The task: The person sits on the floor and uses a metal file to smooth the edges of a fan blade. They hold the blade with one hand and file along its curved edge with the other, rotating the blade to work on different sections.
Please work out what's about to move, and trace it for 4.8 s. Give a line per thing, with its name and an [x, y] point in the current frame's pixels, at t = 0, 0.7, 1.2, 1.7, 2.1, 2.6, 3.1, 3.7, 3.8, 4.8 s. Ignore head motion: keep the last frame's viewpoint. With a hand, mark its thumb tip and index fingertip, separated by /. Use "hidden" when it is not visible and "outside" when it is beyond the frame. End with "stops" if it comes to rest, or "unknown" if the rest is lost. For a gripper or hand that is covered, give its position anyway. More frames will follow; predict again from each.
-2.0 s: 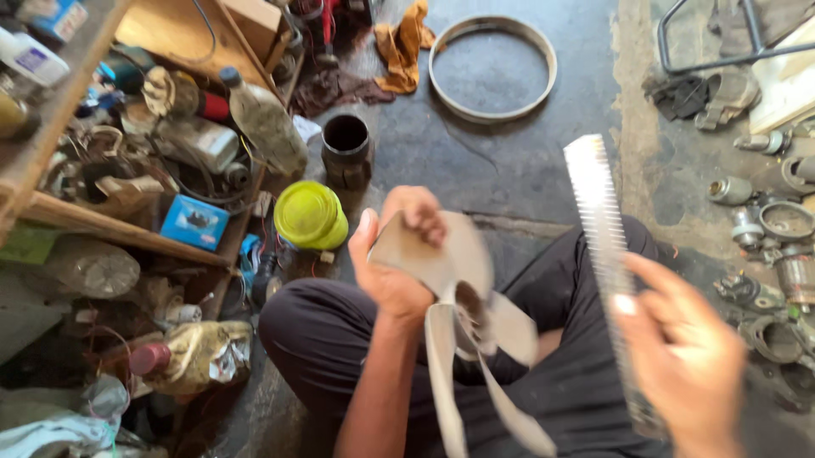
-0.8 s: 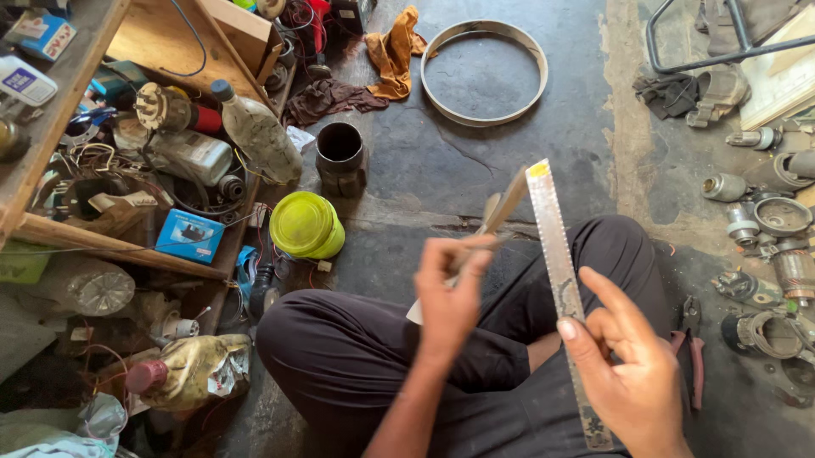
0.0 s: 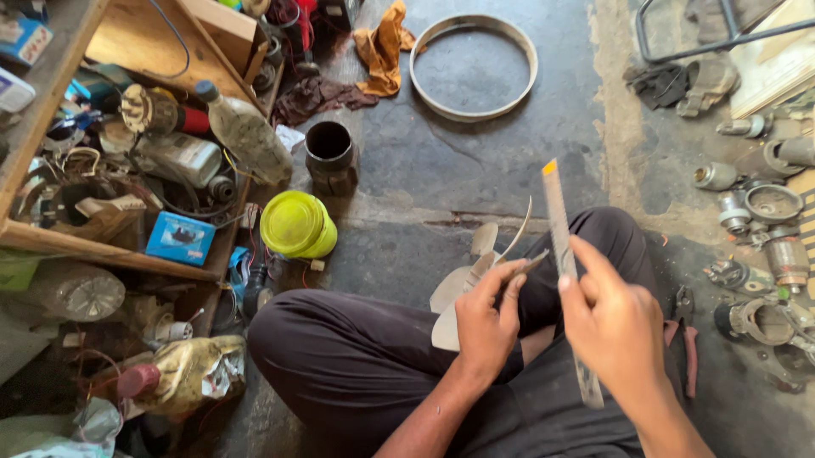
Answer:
beige five-blade plastic fan: [476, 274] [475, 276] [478, 272] [481, 271] [479, 272] [481, 271] [483, 273] [492, 270] [496, 268] [497, 293]
serrated metal file with orange tip: [569, 282] [545, 285] [551, 268] [556, 261] [550, 275] [554, 271] [560, 267] [592, 255] [573, 262] [653, 332]
left hand: [520, 279]/[520, 263] [521, 283]/[522, 269] [520, 283]/[521, 269] [521, 286]/[521, 270] [518, 284]/[519, 268] [518, 282]/[517, 266] [518, 285]/[517, 269] [462, 258]/[461, 247] [468, 258]/[469, 249] [432, 210]/[443, 206]
right hand: [566, 276]/[573, 239] [543, 287]/[551, 249] [551, 264]/[562, 230] [555, 258]/[562, 224] [549, 271]/[555, 238] [551, 267]/[560, 233] [557, 262]/[566, 230] [551, 267]/[559, 245] [535, 270]/[537, 253] [657, 331]/[596, 290]

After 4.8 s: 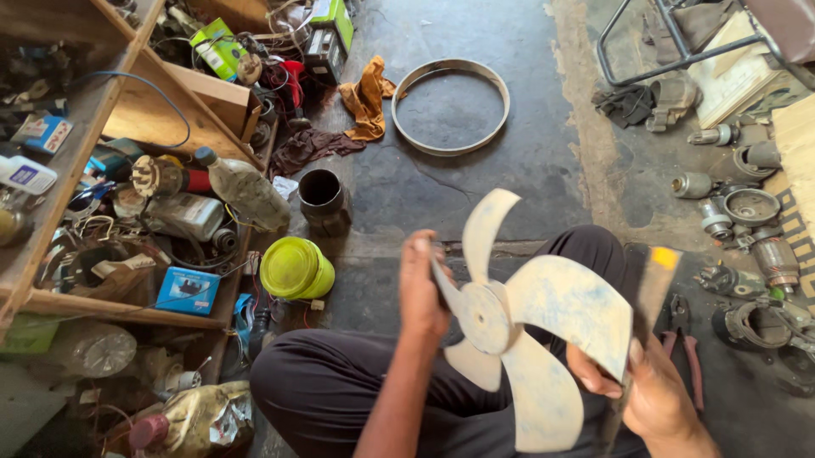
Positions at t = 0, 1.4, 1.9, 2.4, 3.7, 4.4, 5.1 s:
beige five-blade plastic fan: [486, 318] [475, 392] [499, 399] stops
serrated metal file with orange tip: [635, 343] [473, 337] [492, 314] [509, 302] [501, 311] [499, 325] [506, 307]
left hand: [419, 243]/[430, 238] [407, 265]/[480, 291] [454, 273]/[514, 273] [459, 276]/[510, 288] [472, 277]/[497, 288] stops
right hand: [638, 343]/[580, 307] [473, 335]/[469, 294] [484, 291]/[485, 246] [500, 276]/[505, 235] [491, 285]/[495, 247] [487, 310]/[490, 269] [494, 275]/[498, 239]

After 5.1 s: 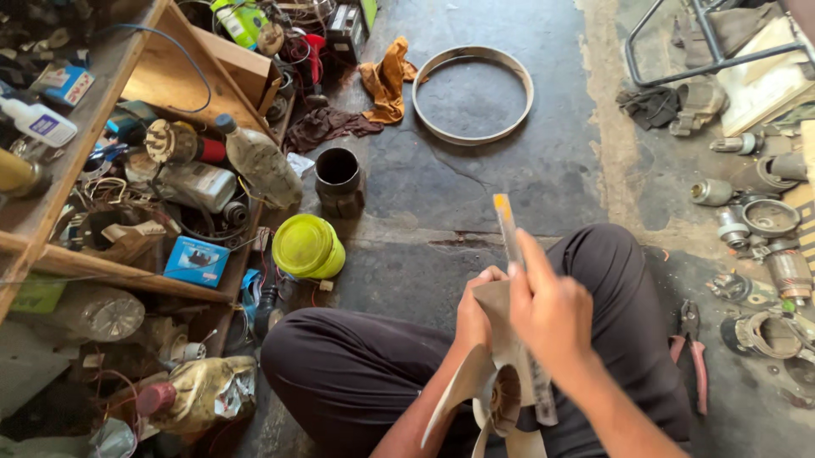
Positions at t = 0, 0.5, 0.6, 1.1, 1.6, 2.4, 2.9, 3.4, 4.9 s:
serrated metal file with orange tip: [523, 299] [528, 293] [538, 299] [517, 314] [500, 311] [540, 310] [502, 315] [496, 312] [524, 328]
left hand: [488, 266]/[507, 279] [490, 271]/[511, 291] [489, 270]/[512, 291] [491, 273]/[509, 282] [494, 272]/[512, 284] [496, 285]/[508, 297] [498, 276]/[517, 289] [498, 277]/[513, 290] [469, 294]/[514, 300]
right hand: [513, 266]/[520, 230] [520, 253]/[524, 219] [526, 260]/[531, 225] [506, 291]/[512, 253] [499, 302]/[507, 263] [527, 278]/[532, 240] [501, 309]/[503, 271] [493, 304]/[496, 266] [528, 317]/[539, 284]

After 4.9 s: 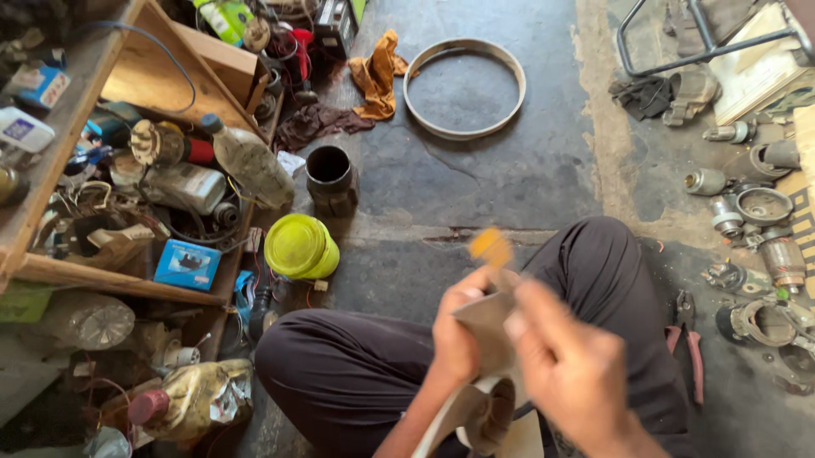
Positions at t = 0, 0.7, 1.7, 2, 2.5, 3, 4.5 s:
beige five-blade plastic fan: [492, 394] [487, 370] [494, 367] stops
serrated metal file with orange tip: [521, 324] [516, 334] [526, 309] [521, 321] [517, 323] [520, 329] [544, 285]
left hand: [465, 292]/[510, 296] [493, 266]/[519, 265] [495, 270]/[520, 266] [492, 270]/[517, 267] [495, 273]/[519, 270] [493, 273]/[524, 270] [501, 266]/[531, 261]
right hand: [524, 314]/[534, 280] [519, 317]/[530, 271] [519, 273]/[536, 229] [515, 297]/[531, 249] [515, 303]/[529, 259] [519, 310]/[532, 266] [528, 292]/[521, 261]

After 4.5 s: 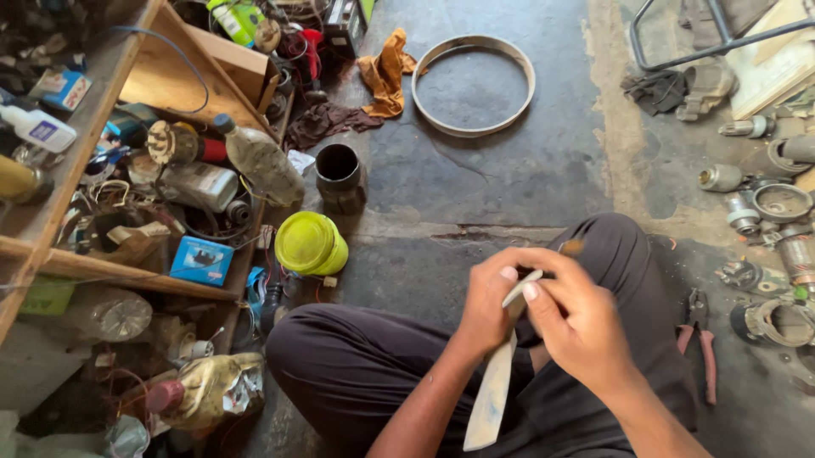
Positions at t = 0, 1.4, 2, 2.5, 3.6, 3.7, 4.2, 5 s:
beige five-blade plastic fan: [502, 363] [461, 296] [488, 366] [495, 368] [507, 372] [494, 380] [494, 382] [512, 373]
serrated metal file with orange tip: [550, 282] [534, 226] [581, 193] [492, 335] [489, 296] [464, 316] [476, 315] [570, 279]
left hand: [507, 263]/[537, 259] [392, 270]/[416, 244] [398, 262]/[464, 268] [446, 273]/[467, 283] [432, 261]/[495, 242] [431, 257]/[499, 244] [429, 262]/[496, 238] [437, 266]/[512, 259]
right hand: [534, 289]/[527, 258] [499, 234]/[512, 208] [562, 186]/[620, 139] [498, 332]/[496, 296] [489, 273]/[485, 237] [477, 306]/[469, 270] [487, 308]/[482, 274] [561, 234]/[565, 202]

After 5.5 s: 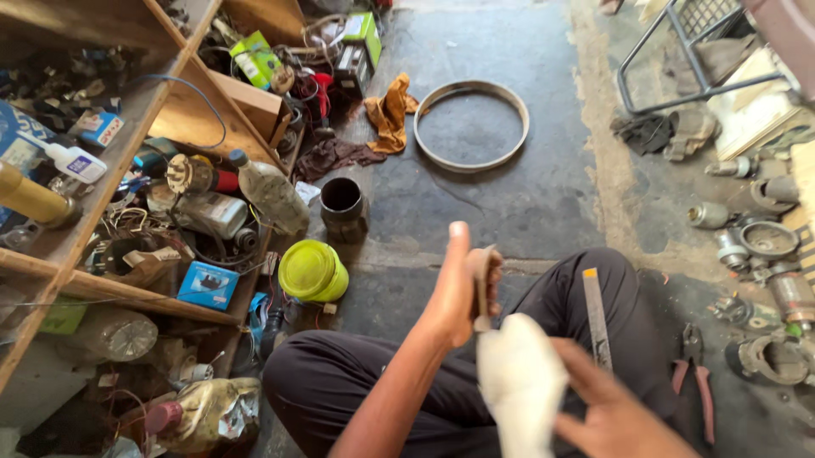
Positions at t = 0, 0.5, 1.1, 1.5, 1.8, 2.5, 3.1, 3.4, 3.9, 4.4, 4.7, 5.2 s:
beige five-blade plastic fan: [516, 369] [552, 345] [470, 285] [488, 259] [475, 279] [444, 282] [423, 269] [416, 272] [412, 270] [458, 262] [442, 275] [424, 273]
serrated metal file with orange tip: [597, 328] [597, 328] [597, 328] [597, 328] [597, 328] [598, 344] [587, 340] [498, 379] [479, 392] [508, 375] [504, 377] [491, 398]
left hand: [455, 228]/[496, 266] [451, 231]/[472, 230] [371, 236]/[393, 227] [404, 256]/[450, 237] [439, 268]/[478, 244] [407, 261]/[460, 254] [383, 273]/[434, 238] [379, 283]/[418, 244] [394, 284]/[423, 253] [428, 286]/[467, 266] [432, 307]/[463, 274] [429, 291]/[468, 270]
right hand: [558, 397]/[565, 329] [592, 381]/[521, 305] [522, 320]/[490, 310] [535, 311]/[513, 292] [525, 336]/[498, 310] [570, 354]/[590, 332] [592, 362]/[581, 310] [521, 403]/[505, 361] [501, 404]/[486, 357] [521, 386]/[514, 345] [512, 384]/[503, 342] [502, 403]/[491, 366]

